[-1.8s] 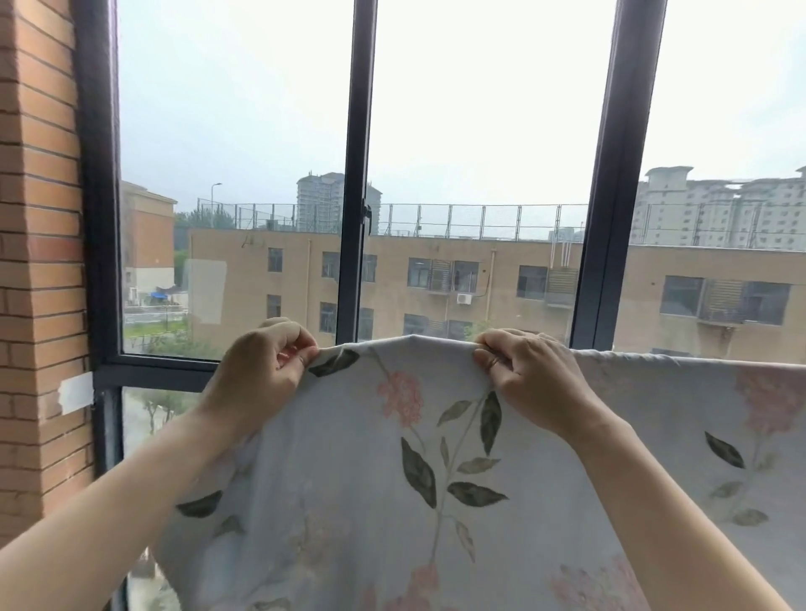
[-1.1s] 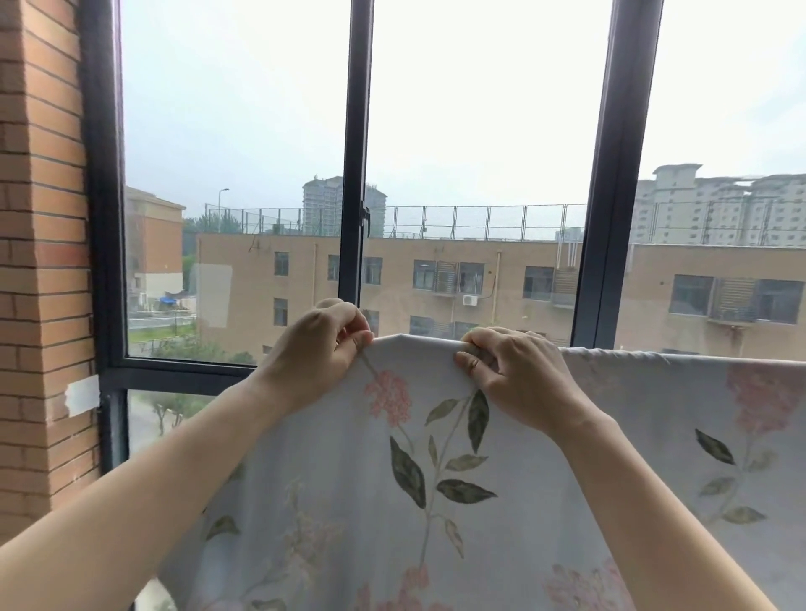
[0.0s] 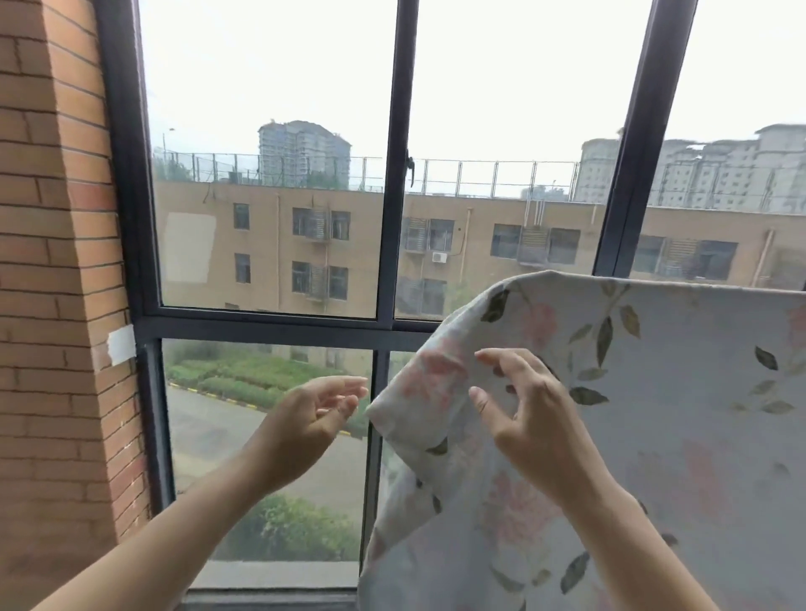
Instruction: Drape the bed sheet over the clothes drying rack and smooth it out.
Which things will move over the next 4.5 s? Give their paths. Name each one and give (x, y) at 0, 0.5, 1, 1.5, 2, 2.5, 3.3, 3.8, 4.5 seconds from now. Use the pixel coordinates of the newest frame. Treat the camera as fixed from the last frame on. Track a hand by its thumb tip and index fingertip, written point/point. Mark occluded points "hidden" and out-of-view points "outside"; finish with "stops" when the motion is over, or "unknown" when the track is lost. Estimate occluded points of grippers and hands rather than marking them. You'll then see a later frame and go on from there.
floral bed sheet: (604, 435) (538, 456) (419, 434) (370, 428) (388, 403) (423, 394) (478, 373) (439, 363) (374, 366)
left hand: (356, 397)/(366, 379) (363, 439)/(376, 395) (376, 442)/(394, 406) (350, 437)/(357, 419) (384, 436)/(396, 419) (412, 435)/(437, 420) (488, 399)/(478, 399) (423, 394)/(416, 395) (346, 389)/(333, 393)
right hand: (472, 388)/(475, 349) (417, 444)/(435, 375) (421, 494)/(429, 419) (375, 491)/(368, 495) (354, 408)/(381, 376) (410, 390)/(436, 361) (427, 383)/(455, 361) (413, 374)/(429, 352) (353, 447)/(389, 426)

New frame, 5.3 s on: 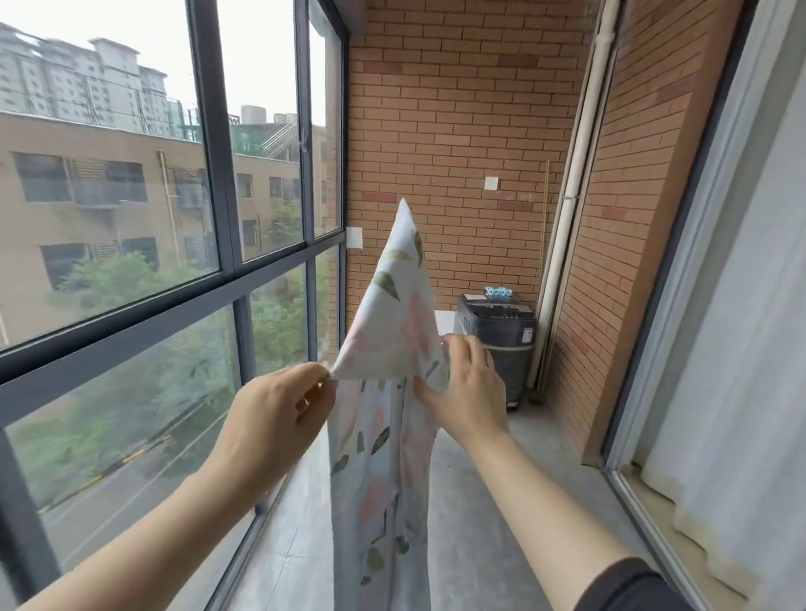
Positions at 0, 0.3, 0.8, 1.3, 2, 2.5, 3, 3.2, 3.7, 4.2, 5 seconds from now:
floral bed sheet: (388, 378) (379, 376) (381, 367) (352, 350) (369, 389) (390, 404) (386, 469) (375, 536) (247, 360) stops
left hand: (328, 380)/(315, 405) (297, 366)/(273, 402) (341, 368)/(305, 404) (359, 362)/(349, 402) (402, 437)/(369, 450) (382, 506)/(349, 533) (346, 587)/(342, 610) outside outside outside (556, 396)/(556, 391)
right hand: (411, 380)/(441, 345) (421, 369)/(427, 366) (433, 237)/(452, 290) (415, 233)/(422, 289) (409, 183)/(408, 228) (436, 178)/(432, 217) (464, 269)/(453, 306) (469, 409)/(459, 446) outside outside (610, 388)/(605, 395)

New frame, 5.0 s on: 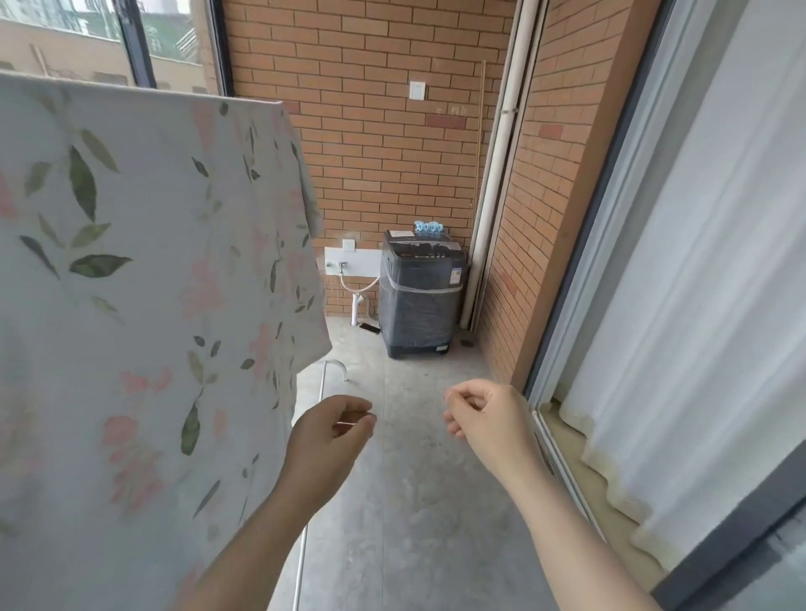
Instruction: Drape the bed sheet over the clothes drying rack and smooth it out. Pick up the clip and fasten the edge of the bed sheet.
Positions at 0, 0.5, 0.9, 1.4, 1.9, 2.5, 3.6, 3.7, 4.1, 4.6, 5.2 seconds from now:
left hand: (369, 416)/(372, 406) (423, 279)/(425, 276) (417, 244)/(418, 241) (426, 219)/(428, 217) (433, 203)/(433, 202) (428, 199)/(429, 198) (422, 217)/(419, 218) (424, 219)/(420, 221) (421, 225)/(421, 224) (421, 233)/(418, 232) (420, 221)/(413, 228)
right hand: (454, 397)/(444, 408) (471, 274)/(466, 276) (450, 240)/(447, 242) (452, 218)/(449, 219) (454, 205)/(451, 206) (449, 202)/(447, 201) (441, 219)/(443, 222) (440, 222)/(442, 225) stops

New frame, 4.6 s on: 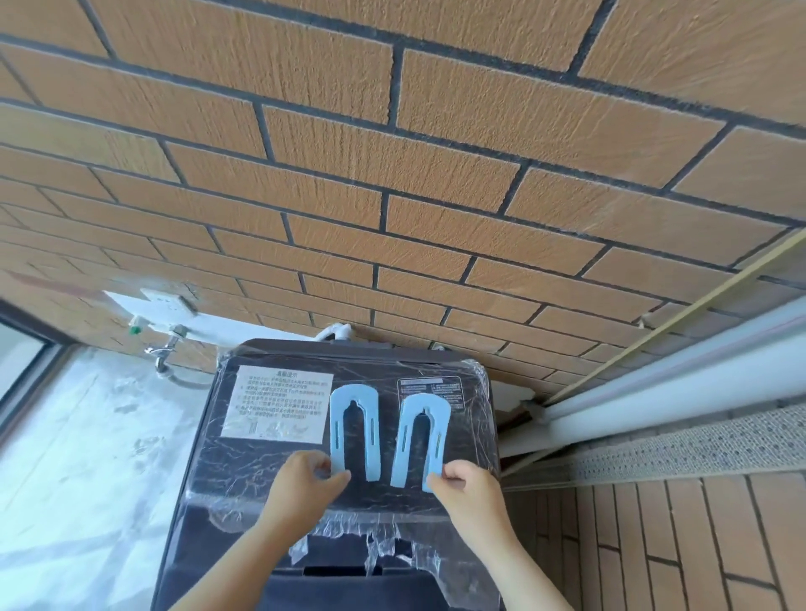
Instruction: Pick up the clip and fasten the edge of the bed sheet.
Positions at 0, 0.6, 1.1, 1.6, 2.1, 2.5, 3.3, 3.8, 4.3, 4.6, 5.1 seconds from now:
large light blue plastic clip: (355, 428) (354, 429) (350, 438) (332, 436) (290, 494) outside hidden hidden hidden hidden hidden
large light blue plastic clip: (421, 437) (423, 440) (425, 445) (432, 452) (422, 477) outside hidden hidden hidden hidden hidden
left hand: (346, 469)/(323, 487) (360, 394)/(334, 389) (357, 398)/(336, 417) (343, 428)/(316, 393) (309, 522)/(252, 456) outside unknown
right hand: (426, 476)/(429, 491) (435, 421)/(441, 419) (434, 429)/(440, 432) (429, 447)/(436, 413) (412, 475)/(402, 409) outside unknown

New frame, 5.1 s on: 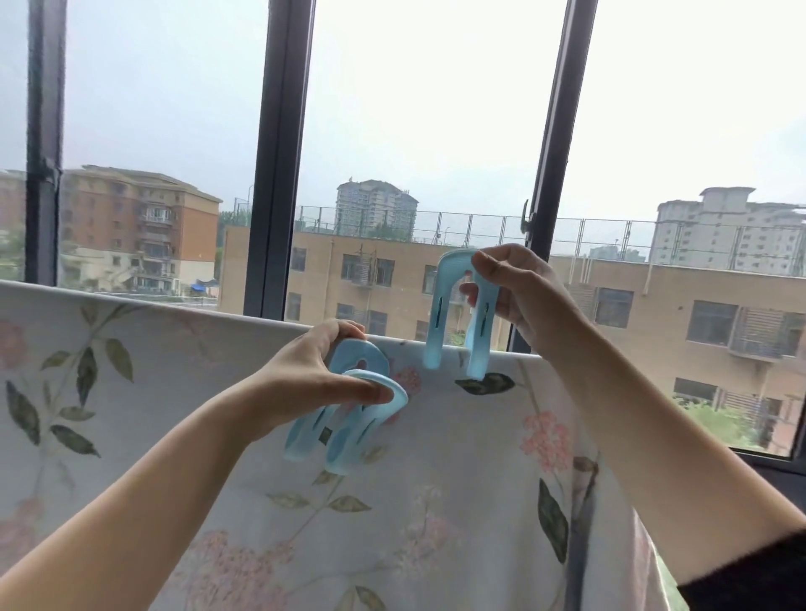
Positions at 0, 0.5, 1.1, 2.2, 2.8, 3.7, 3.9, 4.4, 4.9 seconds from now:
large light blue plastic clip: (350, 401) (354, 401) (311, 520) outside outside outside outside outside outside
large light blue plastic clip: (460, 310) (462, 328) (475, 332) hidden hidden hidden hidden hidden hidden
left hand: (390, 395)/(372, 342) (393, 395)/(376, 340) (332, 519)/(297, 445) outside outside outside outside outside outside
right hand: (470, 265)/(473, 264) (469, 286)/(458, 286) (418, 414)/(421, 402) outside outside outside outside outside outside

